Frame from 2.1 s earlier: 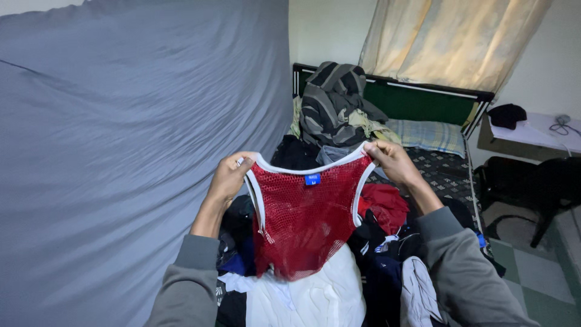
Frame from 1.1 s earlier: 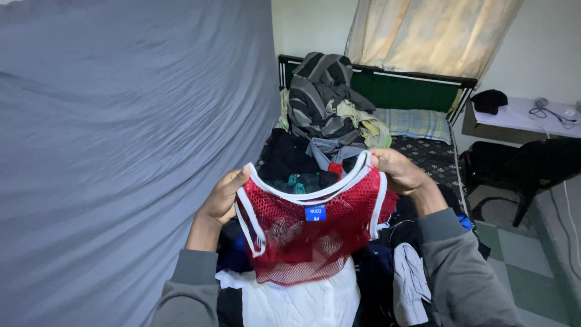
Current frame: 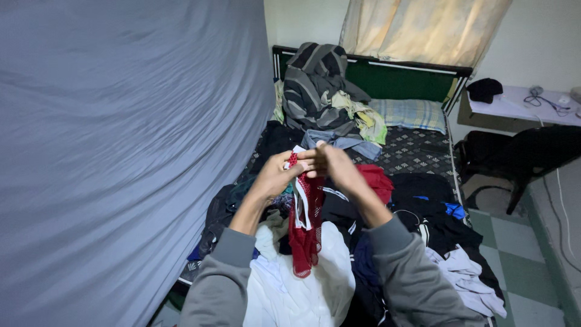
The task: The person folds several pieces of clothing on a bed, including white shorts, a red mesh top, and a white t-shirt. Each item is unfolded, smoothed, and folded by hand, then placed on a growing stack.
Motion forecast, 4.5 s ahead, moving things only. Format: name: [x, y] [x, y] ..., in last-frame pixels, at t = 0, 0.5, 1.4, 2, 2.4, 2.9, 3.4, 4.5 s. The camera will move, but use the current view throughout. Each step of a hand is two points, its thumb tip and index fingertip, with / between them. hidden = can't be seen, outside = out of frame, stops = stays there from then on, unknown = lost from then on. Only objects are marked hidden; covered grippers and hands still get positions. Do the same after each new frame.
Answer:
red mesh tank top with white trim: [306, 213] [300, 218] [308, 172] [314, 203] [301, 177] [304, 182] [304, 180] [301, 177]
left hand: [305, 164]/[310, 162] [295, 156]/[304, 153] [259, 149]/[285, 140] [293, 191]/[303, 186] [277, 139]/[301, 140] [256, 122]/[289, 133] [271, 141]/[285, 146] [272, 135]/[271, 126]
right hand: [322, 142]/[303, 157] [309, 192]/[307, 174] [319, 118]/[315, 99] [354, 112]/[354, 104] [367, 133]/[327, 145] [330, 137]/[320, 137] [325, 140]/[323, 147] [333, 138]/[327, 128]

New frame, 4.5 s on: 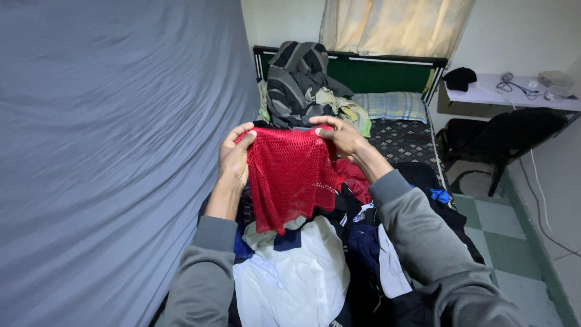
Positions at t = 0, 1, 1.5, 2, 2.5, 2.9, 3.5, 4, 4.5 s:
red mesh tank top with white trim: [289, 174] [282, 174] [290, 187] [293, 181] [295, 185] [288, 189] [306, 166] [315, 177] [326, 192]
left hand: [255, 134]/[253, 125] [245, 129]/[237, 129] [238, 135]/[248, 143] [277, 141]/[281, 151] [287, 151]/[284, 133] [280, 150]/[287, 135] [291, 173]/[286, 174] [266, 161]/[289, 150] [309, 190]/[321, 181]
right hand: [318, 132]/[311, 122] [320, 144]/[331, 143] [324, 133]/[326, 134] [295, 146]/[300, 148] [307, 127]/[289, 144] [301, 162]/[296, 151] [313, 134]/[305, 129] [314, 130]/[305, 135] [336, 137]/[334, 148]

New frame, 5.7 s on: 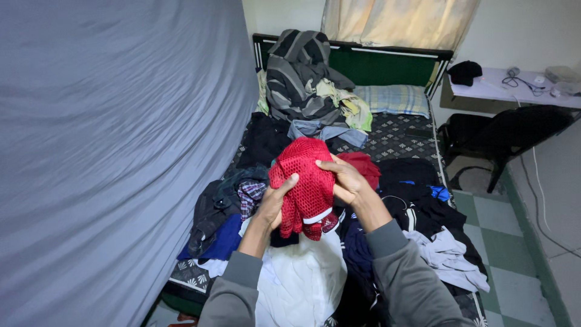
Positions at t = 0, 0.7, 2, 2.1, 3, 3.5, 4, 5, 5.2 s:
red mesh tank top with white trim: [304, 186] [310, 193] [286, 200] [282, 204] [252, 268] outside outside outside outside
left hand: [296, 180]/[302, 169] [307, 183]/[311, 173] [284, 210]/[294, 206] [279, 215]/[288, 209] [257, 258]/[263, 254] outside outside [257, 269]/[255, 255] [265, 260]/[260, 246]
right hand: [319, 162]/[310, 150] [345, 153]/[329, 157] [294, 241]/[287, 221] [296, 242]/[290, 227] [286, 249]/[281, 249] [234, 325]/outside outside [269, 266]/[268, 259] [265, 250]/[263, 241]

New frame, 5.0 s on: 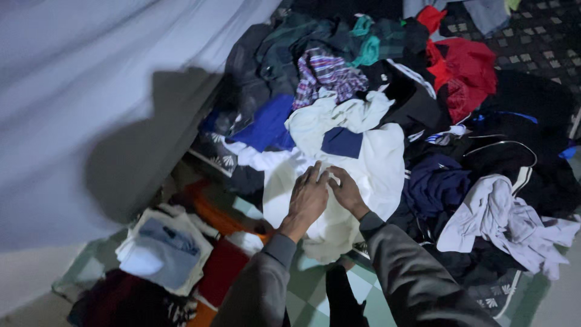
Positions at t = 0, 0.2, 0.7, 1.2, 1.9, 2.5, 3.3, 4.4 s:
white t-shirt: [333, 116] [333, 116] [354, 114] [419, 114] [508, 215] outside [432, 207] [403, 225]
left hand: [323, 192]/[324, 172] [338, 187]/[338, 165] [337, 187]/[326, 159] [428, 159]/[399, 119] outside unknown
right hand: [329, 180]/[329, 169] [332, 160]/[332, 147] [337, 138]/[336, 126] [548, 189]/[522, 154] [436, 230]/[451, 204] [405, 233]/[428, 201] [543, 255]/[504, 251] outside/[528, 191]

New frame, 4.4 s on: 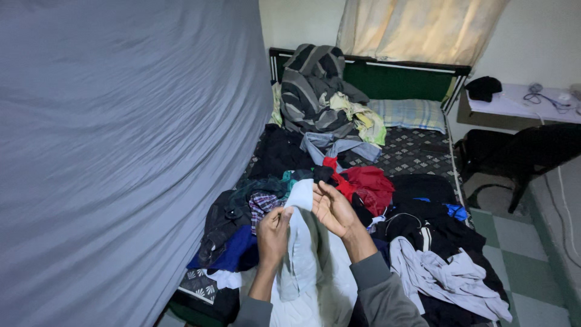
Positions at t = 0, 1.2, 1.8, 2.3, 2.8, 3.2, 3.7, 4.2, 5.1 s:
white t-shirt: [301, 241] [319, 214] [319, 204] [325, 220] [306, 231] [336, 225] [321, 235] [309, 245] [326, 235]
left hand: [288, 208]/[291, 210] [299, 201]/[288, 187] [272, 162]/[287, 173] [279, 170]/[296, 175] [306, 174]/[326, 170] [323, 179]/[338, 175] [337, 243]/[311, 197] [295, 206]/[293, 198] [329, 232]/[319, 220]
right hand: [321, 183]/[303, 184] [353, 156]/[343, 163] [374, 138]/[373, 140] [369, 136]/[369, 133] [329, 212]/[320, 210] [319, 222]/[313, 215] [313, 207]/[310, 204] [321, 211]/[315, 210] [323, 220]/[311, 221]

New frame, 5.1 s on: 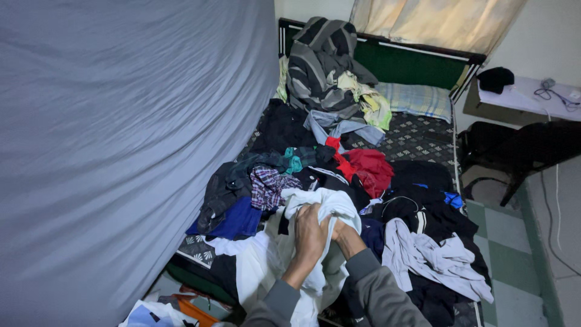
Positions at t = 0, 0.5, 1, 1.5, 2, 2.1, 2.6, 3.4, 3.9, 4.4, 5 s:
white t-shirt: [325, 218] [324, 211] [314, 234] [304, 220] [309, 181] [303, 178] [315, 165] [286, 197] [324, 178] [328, 166] [318, 185]
left hand: [329, 216]/[320, 203] [339, 224]/[326, 202] [324, 206]/[322, 207] [298, 176]/[284, 160] [262, 143]/[248, 122] [271, 144]/[260, 115] [295, 175]/[287, 170] [282, 121]/[288, 142] [315, 205]/[316, 192] [322, 203]/[308, 180] [325, 192]/[316, 181]
right hand: [322, 203]/[310, 204] [322, 205]/[312, 205] [315, 210]/[310, 206] [329, 206]/[321, 205] [368, 150]/[353, 132] [337, 163]/[337, 129] [326, 110]/[339, 73] [314, 180]/[318, 120] [352, 105]/[343, 97] [365, 81]/[349, 85] [329, 124]/[324, 116]

